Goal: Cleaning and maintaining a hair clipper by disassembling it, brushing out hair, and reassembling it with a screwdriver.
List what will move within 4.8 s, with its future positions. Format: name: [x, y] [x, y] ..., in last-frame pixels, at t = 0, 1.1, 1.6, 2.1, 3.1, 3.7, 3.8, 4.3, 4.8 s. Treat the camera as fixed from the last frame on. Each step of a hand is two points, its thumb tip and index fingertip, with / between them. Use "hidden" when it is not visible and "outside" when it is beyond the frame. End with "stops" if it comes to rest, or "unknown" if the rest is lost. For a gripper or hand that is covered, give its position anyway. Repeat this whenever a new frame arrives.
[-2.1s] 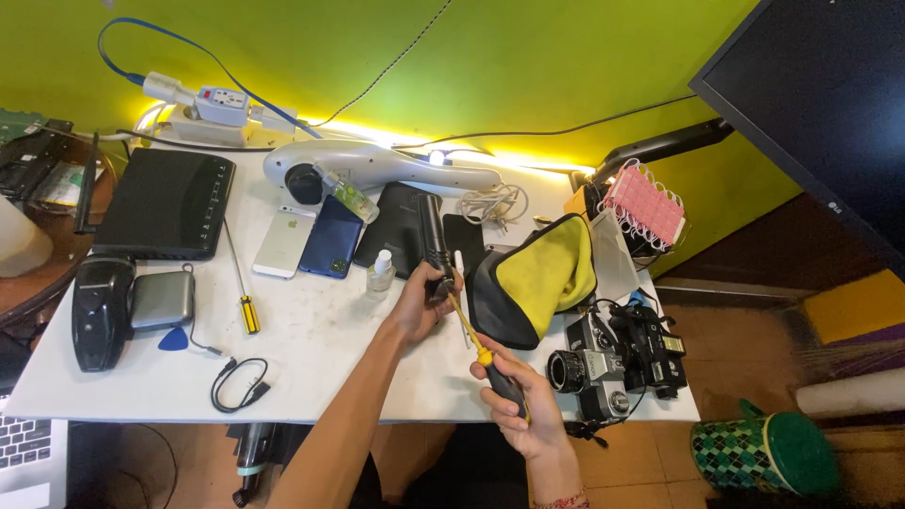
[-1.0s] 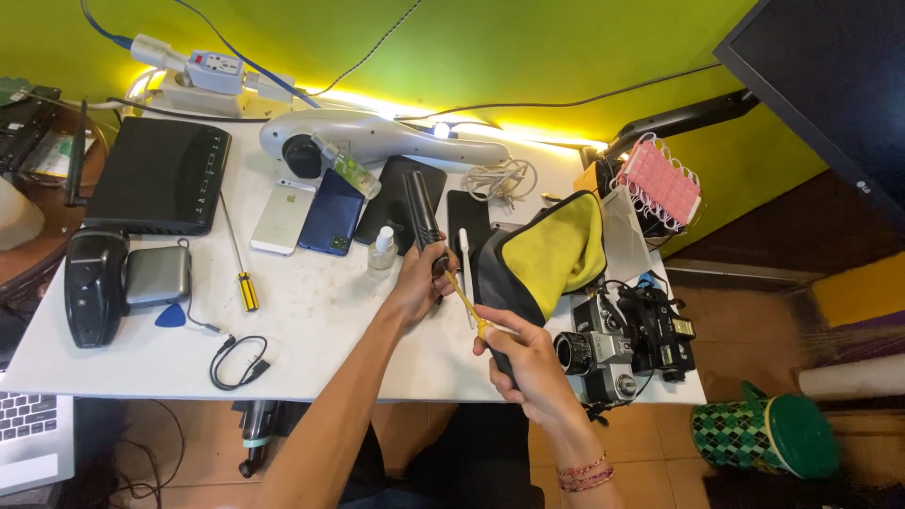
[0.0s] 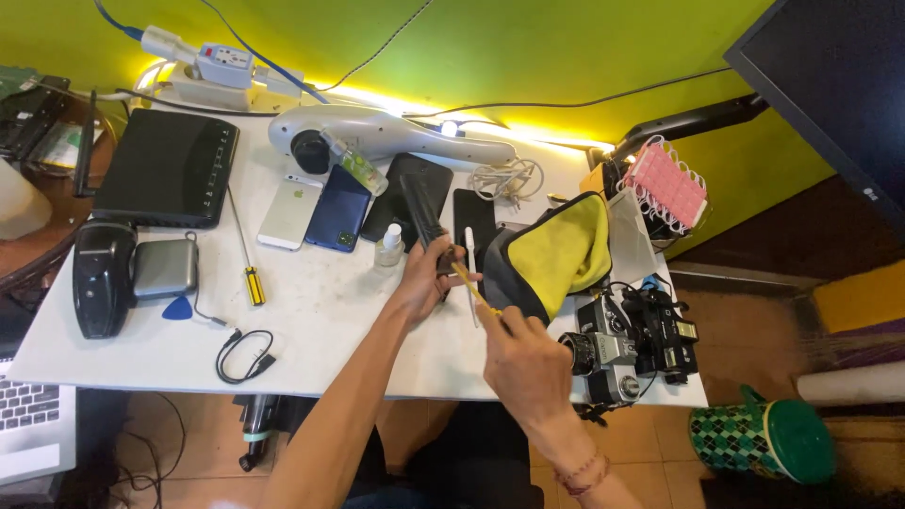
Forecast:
large black and yellow screwdriver: [488, 311] [508, 298] [508, 292] [507, 290] [506, 283] [508, 284] [511, 280] [514, 291] [516, 295]
right hand: [500, 325]/[478, 311] [505, 309]/[506, 280] [512, 302]/[513, 288] [511, 301]/[519, 292] [506, 300]/[499, 270] [514, 285]/[523, 260] [514, 283]/[521, 261] [521, 297]/[525, 291] [528, 291]/[525, 309]

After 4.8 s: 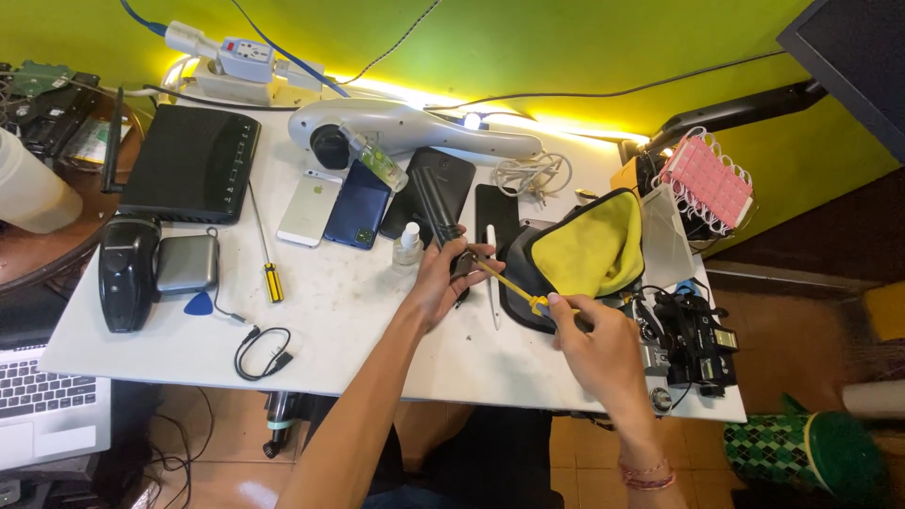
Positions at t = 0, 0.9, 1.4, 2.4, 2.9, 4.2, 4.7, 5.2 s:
right hand: [551, 299]/[546, 317] [542, 321]/[537, 314] [534, 314]/[537, 310] [542, 316]/[543, 311] [536, 317]/[540, 303] [537, 317]/[534, 292] [528, 318]/[544, 294] [535, 319]/[541, 299]

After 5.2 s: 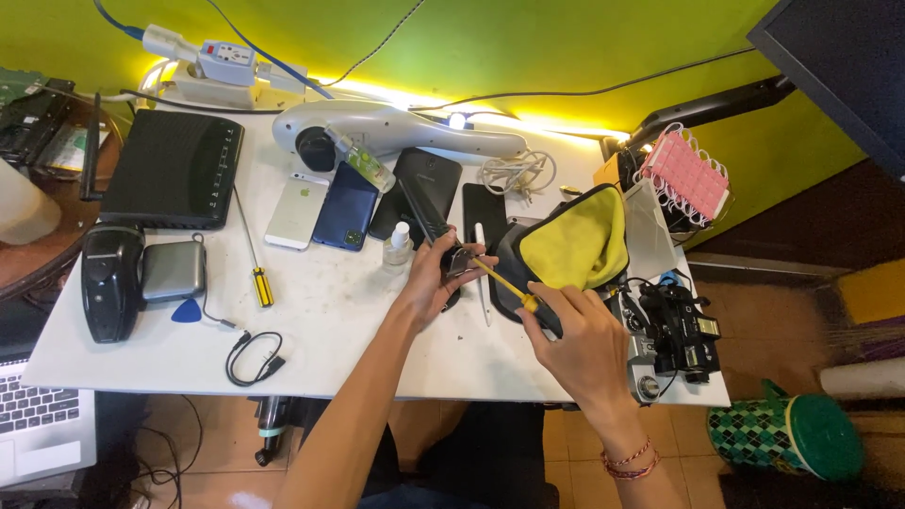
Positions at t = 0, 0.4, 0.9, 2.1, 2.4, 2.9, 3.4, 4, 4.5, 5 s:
black hair clipper body: [430, 221] [428, 223] [423, 223] [432, 220] [439, 227] [445, 228] [445, 227] [445, 215] [441, 206] [435, 208]
large black and yellow screwdriver: [527, 301] [533, 301] [496, 297] [470, 287] [476, 287] [475, 292] [484, 288] [482, 285] [483, 286] [475, 278]
metal clipper blade head: [457, 260] [453, 265] [449, 265] [451, 275] [452, 280] [449, 284] [450, 285] stops
left hand: [452, 236]/[456, 229] [452, 234]/[455, 227] [449, 234]/[453, 226] [453, 232]/[460, 226] [446, 225]/[468, 227] [437, 226]/[467, 235] [443, 229]/[471, 236] [474, 220]/[453, 225] [470, 223]/[469, 219] [474, 216]/[474, 230]
right hand: [527, 312]/[532, 293] [532, 311]/[537, 293] [488, 304]/[498, 284] [442, 290]/[461, 264] [441, 292]/[469, 264] [462, 291]/[479, 267] [480, 292]/[484, 270] [482, 296]/[484, 278] [489, 293]/[489, 279] [442, 311]/[463, 287]

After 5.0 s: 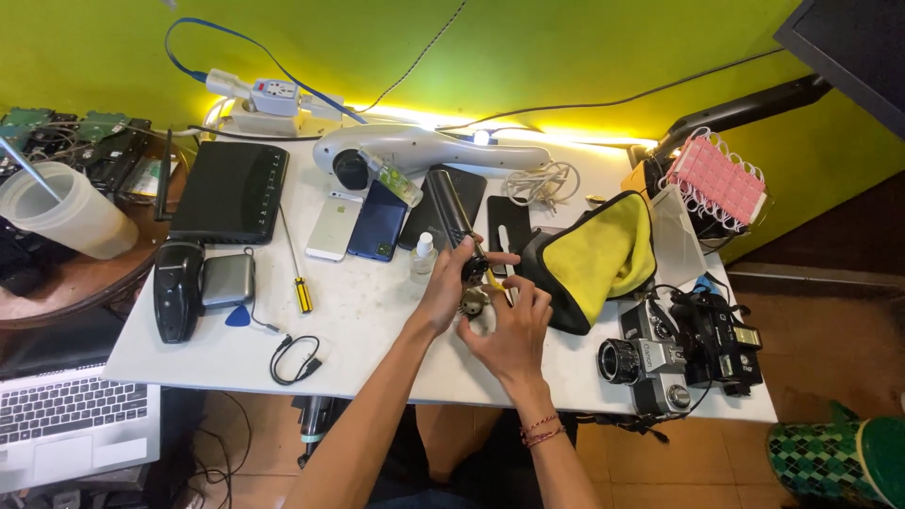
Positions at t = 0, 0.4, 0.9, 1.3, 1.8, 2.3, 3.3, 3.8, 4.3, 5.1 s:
black hair clipper body: [455, 221] [453, 217] [393, 217] [328, 260] [311, 265] [320, 261] [311, 262] [321, 258] [376, 252] [386, 249]
large black and yellow screwdriver: [498, 287] [500, 278] [481, 286] [483, 298] stops
white toothbrush: [506, 252] [506, 252] [506, 252] [506, 252] [506, 252] [506, 252] [506, 252] [506, 252] [506, 262] [486, 242]
metal clipper blade head: [474, 300] [476, 301] [467, 294] [416, 291] [390, 296] [400, 297] [399, 295] [377, 275] [369, 277] [369, 277]
small clear spray bottle with white cap: [423, 257] [423, 257] [423, 257] [423, 257] [423, 257] [423, 257] [423, 257] [423, 257] [423, 257] [423, 227]
left hand: [491, 226]/[495, 241] [466, 220]/[486, 229] [397, 227]/[420, 234] [342, 266]/[361, 268] [328, 271]/[344, 270] [338, 269]/[352, 268] [326, 270]/[342, 265] [335, 270]/[354, 265] [382, 263]/[406, 260] [398, 257]/[425, 254]
right hand: [466, 320]/[485, 296] [467, 323]/[485, 296] [471, 308]/[475, 292] [414, 301]/[418, 290] [393, 295]/[393, 292] [432, 307]/[431, 313] [398, 317]/[407, 285] [400, 299]/[393, 290] [505, 283]/[507, 268] [483, 262]/[484, 253]

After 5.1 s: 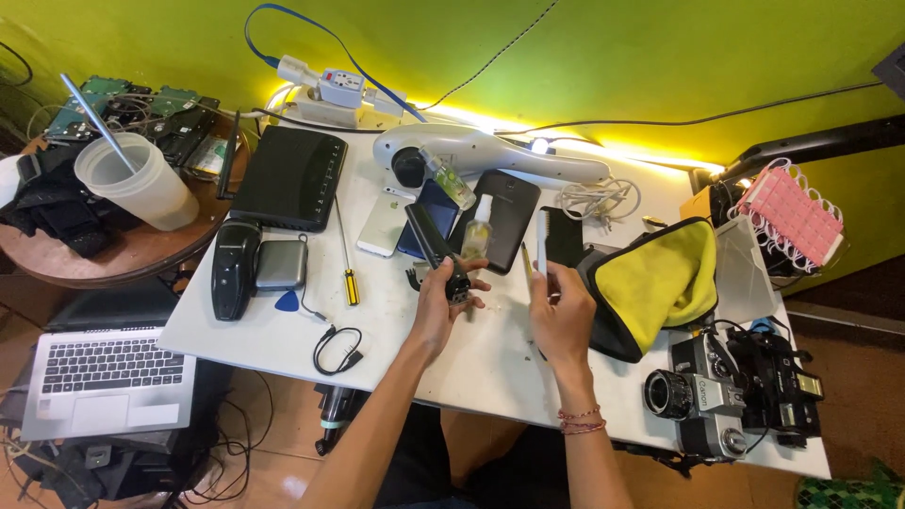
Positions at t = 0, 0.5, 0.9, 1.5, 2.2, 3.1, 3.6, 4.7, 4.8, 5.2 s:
white toothbrush: [542, 254] [495, 267] [515, 266] [493, 298] [501, 311] [502, 311] [485, 310] [504, 310] stops
right hand: [536, 274]/[537, 265] [499, 281]/[486, 281] [521, 280]/[516, 269] [495, 304]/[492, 298] [501, 312]/[498, 302] [502, 313]/[499, 304] [489, 319]/[487, 312] [507, 315]/[505, 306] stops

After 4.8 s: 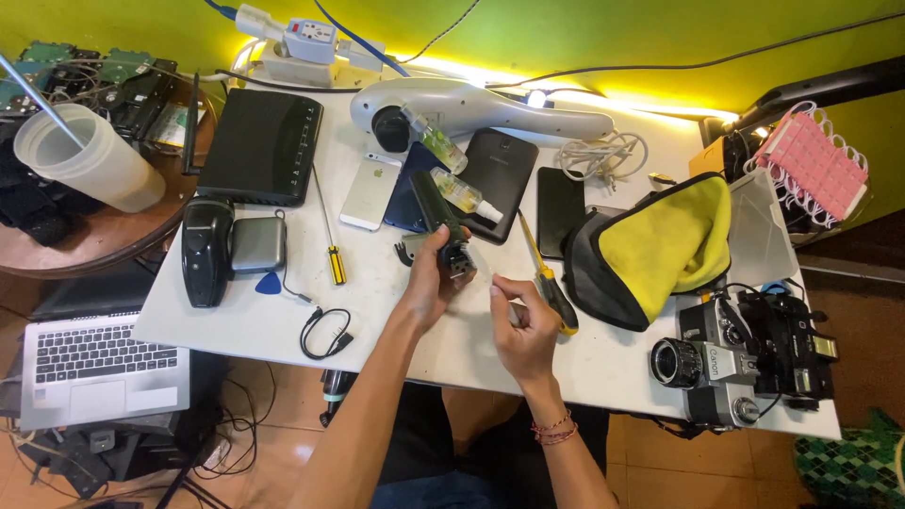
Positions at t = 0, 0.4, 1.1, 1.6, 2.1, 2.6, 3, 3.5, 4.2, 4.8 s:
white toothbrush: [496, 287] [502, 284] [503, 279] [511, 269] [508, 278] [509, 275] [509, 272] [503, 278] [511, 274] [510, 273]
left hand: [446, 226]/[468, 234] [446, 228]/[467, 232] [453, 226]/[457, 244] [451, 224]/[465, 245] [456, 231]/[469, 232] [462, 245]/[464, 235] [476, 252]/[461, 215] [473, 237]/[465, 231] [466, 245]/[458, 223] [464, 238]/[464, 231]
right hand: [498, 289]/[495, 280] [505, 289]/[502, 279] [511, 293]/[510, 280] [519, 281]/[517, 271] [513, 284]/[510, 274] [516, 284]/[514, 275] [516, 283]/[513, 274] [511, 289]/[509, 280] [521, 286]/[517, 277] [520, 286]/[517, 277]

